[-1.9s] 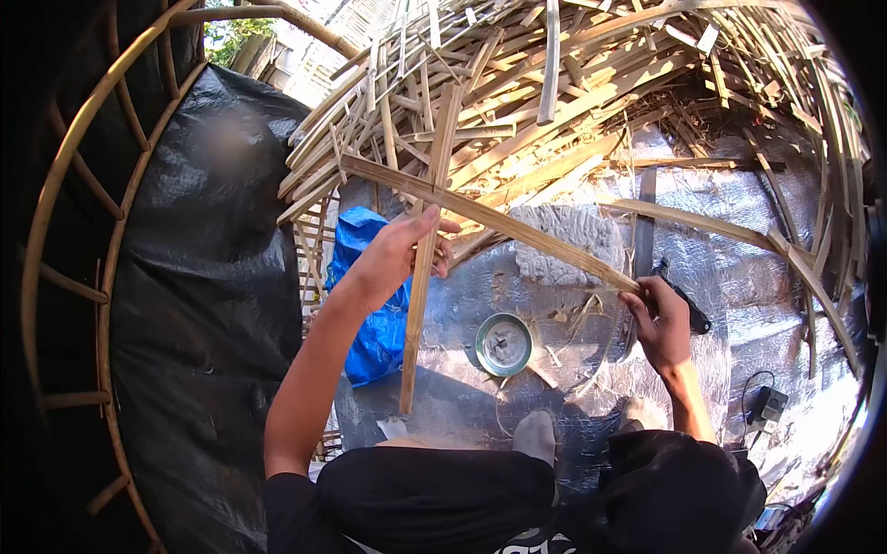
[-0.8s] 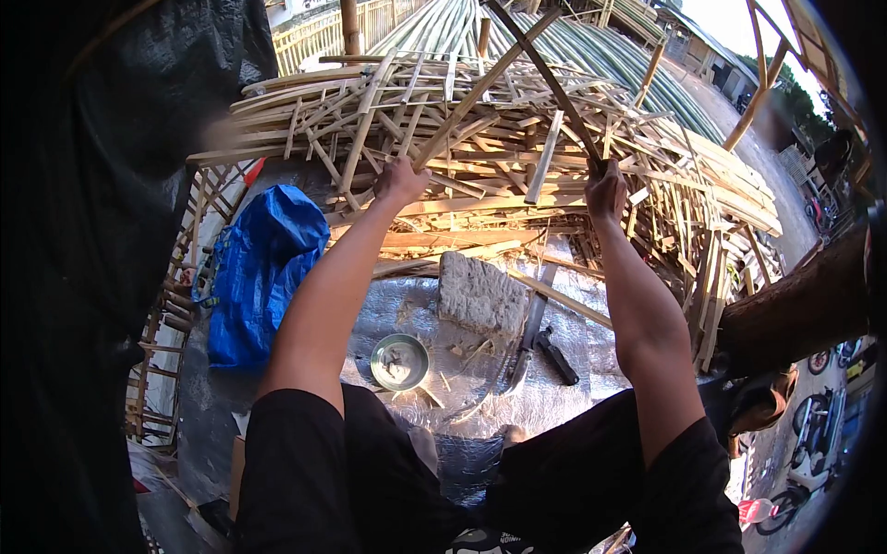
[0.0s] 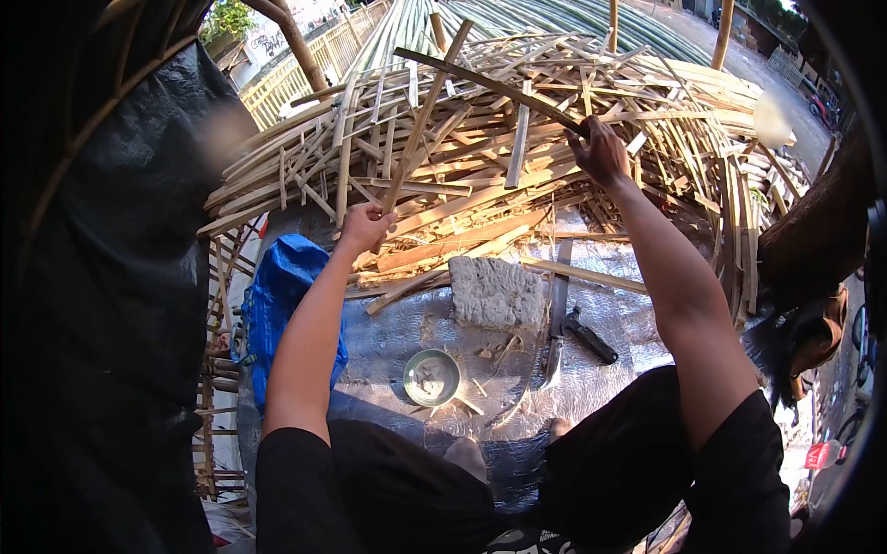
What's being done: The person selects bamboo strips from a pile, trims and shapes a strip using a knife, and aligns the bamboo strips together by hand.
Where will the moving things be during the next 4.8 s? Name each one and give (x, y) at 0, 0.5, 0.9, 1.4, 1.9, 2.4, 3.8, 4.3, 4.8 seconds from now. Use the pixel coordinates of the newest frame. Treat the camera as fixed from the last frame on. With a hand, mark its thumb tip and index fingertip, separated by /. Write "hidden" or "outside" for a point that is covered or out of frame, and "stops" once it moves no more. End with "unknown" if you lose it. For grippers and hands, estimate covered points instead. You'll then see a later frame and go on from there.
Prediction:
pale bamboo strip: (414, 138) (410, 148) (417, 116) (414, 126) (380, 148) (329, 175) (316, 184) (324, 174) (354, 157)
brown bamboo strip: (496, 86) (497, 100) (442, 77) (420, 99) (428, 109) (396, 134) (427, 187) (434, 187) (430, 174)
left hand: (393, 217)/(386, 217) (388, 211)/(378, 213) (443, 173)/(433, 187) (438, 175)/(429, 182) (395, 208)/(383, 211) (318, 249)/(313, 251) (326, 221)/(336, 244) (316, 213)/(324, 241) (330, 210)/(322, 240)
right hand: (569, 133)/(584, 132) (564, 136)/(578, 134) (491, 127)/(499, 119) (450, 168)/(462, 152) (490, 166)/(487, 152) (467, 165)/(464, 153) (436, 190)/(450, 223) (464, 263)/(478, 252) (417, 194)/(423, 219)

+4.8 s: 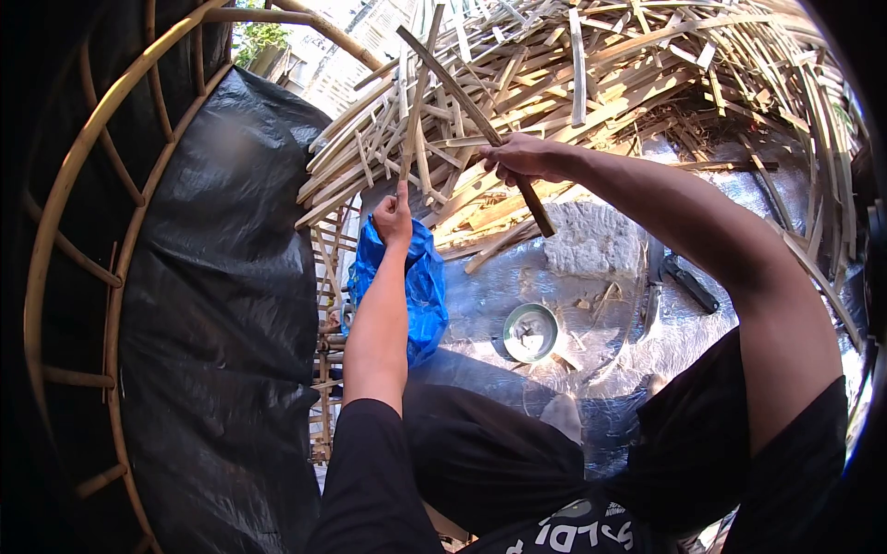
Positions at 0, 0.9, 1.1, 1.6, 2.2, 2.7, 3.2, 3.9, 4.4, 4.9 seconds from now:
pale bamboo strip: (412, 127) (453, 189) (466, 208) (482, 235) (490, 300) (427, 292) (441, 302) (446, 298) stops
brown bamboo strip: (485, 127) (513, 140) (501, 148) (515, 181) (588, 216) (429, 233) (444, 240) (440, 239) (433, 241) (442, 241)
left hand: (401, 182)/(401, 212) (434, 198)/(442, 225) (468, 204)/(465, 216) (478, 208)/(475, 219) (492, 235)/(491, 248) (409, 243)/(418, 253) (421, 259)/(422, 273) stops
right hand: (475, 150)/(490, 174) (551, 173)/(576, 184) (558, 178)/(592, 186) (560, 185)/(583, 193) (687, 198)/(687, 188) (801, 215)/(805, 211) (833, 220)/(840, 221) (817, 204)/(822, 207) (830, 162)/(844, 178) (806, 181)/(808, 174)

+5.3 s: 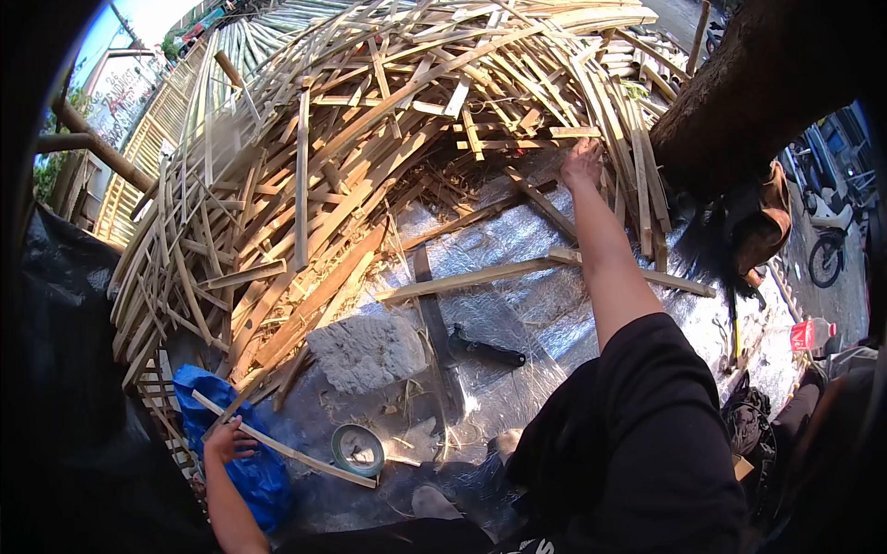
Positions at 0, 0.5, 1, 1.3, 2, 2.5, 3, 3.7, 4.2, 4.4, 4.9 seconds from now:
brown bamboo strip: (243, 397) (252, 391) (255, 389) (256, 387) (260, 379) (259, 378) (275, 384) (235, 404) stops
bamboo strip with a node: hidden hidden hidden hidden (559, 101) (520, 103) (433, 187) (256, 249) (265, 323) (252, 336) (249, 315)
narrow bamboo strip: hidden hidden hidden hidden hidden (523, 150) (454, 200) (334, 259) (441, 227) (490, 232) (483, 272)
left hand: (238, 416)/(247, 429) (239, 412)/(249, 423) (241, 406)/(247, 415) (243, 406)/(248, 416) (244, 410)/(249, 419) (245, 412)/(245, 421) (277, 360)/(265, 381) (269, 273)/(282, 252) (229, 284)/(229, 258) (211, 284)/(218, 270) (193, 280)/(201, 274)
right hand: (577, 148)/(584, 142) (584, 152)/(589, 148) (584, 148)/(589, 149) (570, 145)/(582, 142) (576, 133)/(586, 130) (512, 108)/(505, 114) (443, 212)/(444, 234) (329, 308)/(329, 302) (449, 259)/(460, 267) (499, 261)/(511, 248) (441, 394)/(487, 387)

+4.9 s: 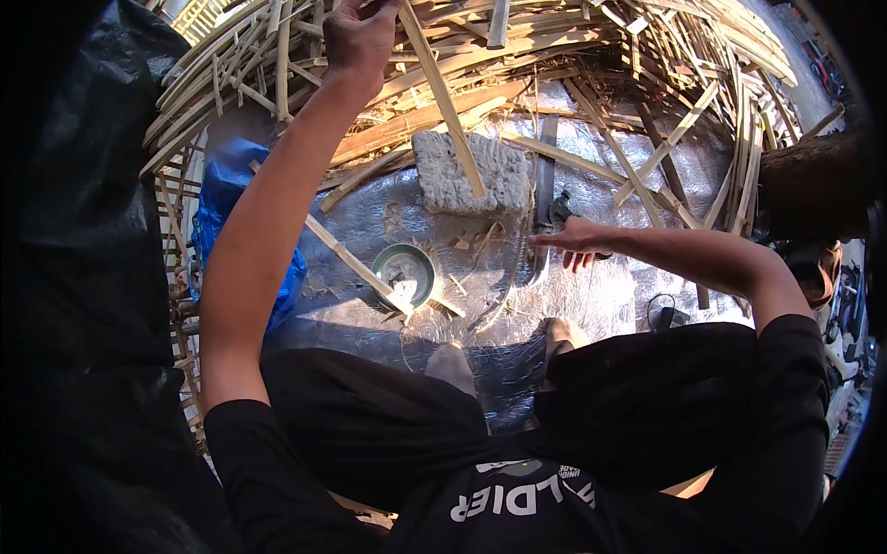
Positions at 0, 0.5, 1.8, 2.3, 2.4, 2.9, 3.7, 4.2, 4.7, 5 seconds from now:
bamboo strip with a node: (423, 53) (403, 50) hidden hidden hidden (331, 73) (357, 27) (352, 83) (358, 142) (345, 132)
long machete knife: (543, 197) (552, 194) hidden hidden hidden (499, 207) (507, 204) (540, 163) (470, 102) (464, 93)
left hand: outside (368, 7)/(368, 6) unknown
right hand: (535, 244)/(573, 261) (545, 242)/(555, 257) unknown

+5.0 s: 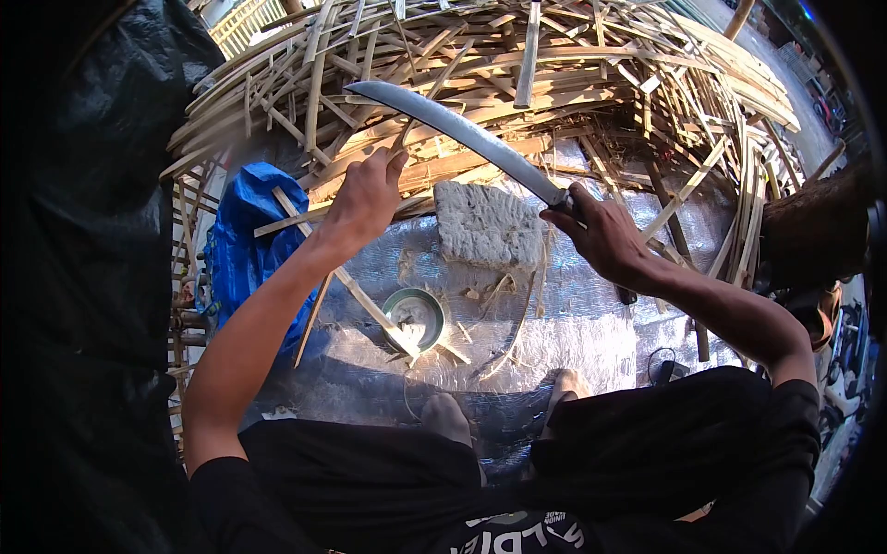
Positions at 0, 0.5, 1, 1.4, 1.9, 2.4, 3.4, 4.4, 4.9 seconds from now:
bamboo strip with a node: (377, 173) (420, 207) (409, 180) (410, 181) (427, 186) (435, 228) (431, 226) (460, 233) (452, 251)
long machete knife: (488, 147) (568, 47) (559, 86) (559, 96) (484, 132) (573, 71) (559, 102) (498, 164) (551, 144)
left hand: (406, 153)/(388, 170) (447, 195)/(427, 204) (430, 176)/(404, 138) (425, 178)/(418, 148) (440, 170)/(440, 191) (433, 214)/(428, 239) (419, 215)/(415, 248) (457, 225)/(441, 262) (445, 242)/(432, 279)
right hand: (548, 218)/(573, 215) (589, 103)/(602, 119) (585, 146)/(595, 155) (576, 149)/(589, 166) (554, 205)/(571, 198) (598, 129)/(615, 147) (592, 169)/(604, 181) (565, 217)/(586, 212) (589, 202)/(600, 213)

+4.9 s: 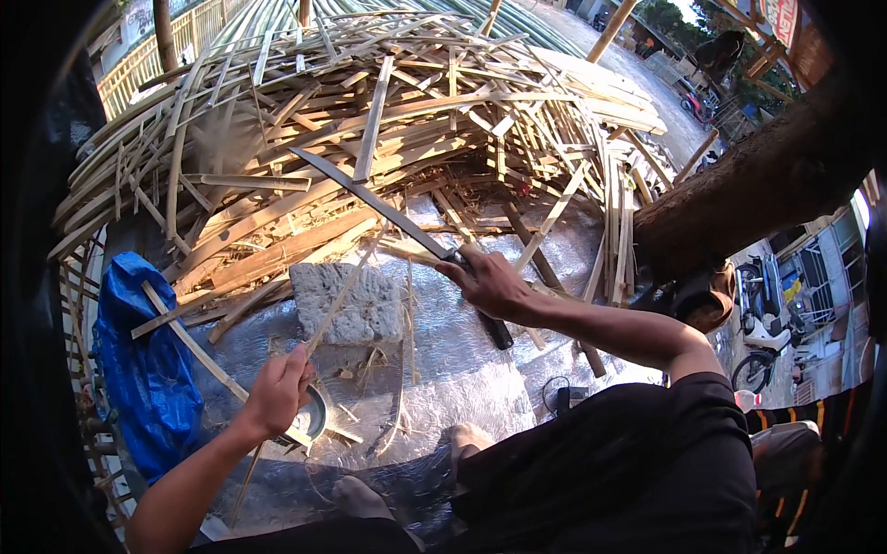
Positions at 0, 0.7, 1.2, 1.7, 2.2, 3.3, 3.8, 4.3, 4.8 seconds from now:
bamboo strip with a node: (308, 349) (269, 334) (270, 331) (283, 336) (290, 341) (295, 339) (269, 308) (286, 319) (290, 326)
long machete knife: (394, 216) (368, 188) (350, 212) (345, 208) (352, 188) (426, 138) (318, 207) (294, 255) (359, 193)
left hand: (299, 341)/(295, 381) (262, 321)/(257, 363) (268, 321)/(254, 358) (276, 328)/(261, 363) (287, 335)/(267, 371) (288, 338)/(266, 374) (263, 296)/(250, 343) (287, 301)/(277, 363) (319, 330)/(285, 369)
right hand: (438, 271)/(454, 276) (435, 264)/(457, 258) (433, 279)/(454, 264) (441, 277)/(456, 259) (438, 262)/(452, 244) (459, 212)/(466, 221) (416, 299)/(436, 278) (404, 317)/(418, 288) (419, 259)/(426, 295)

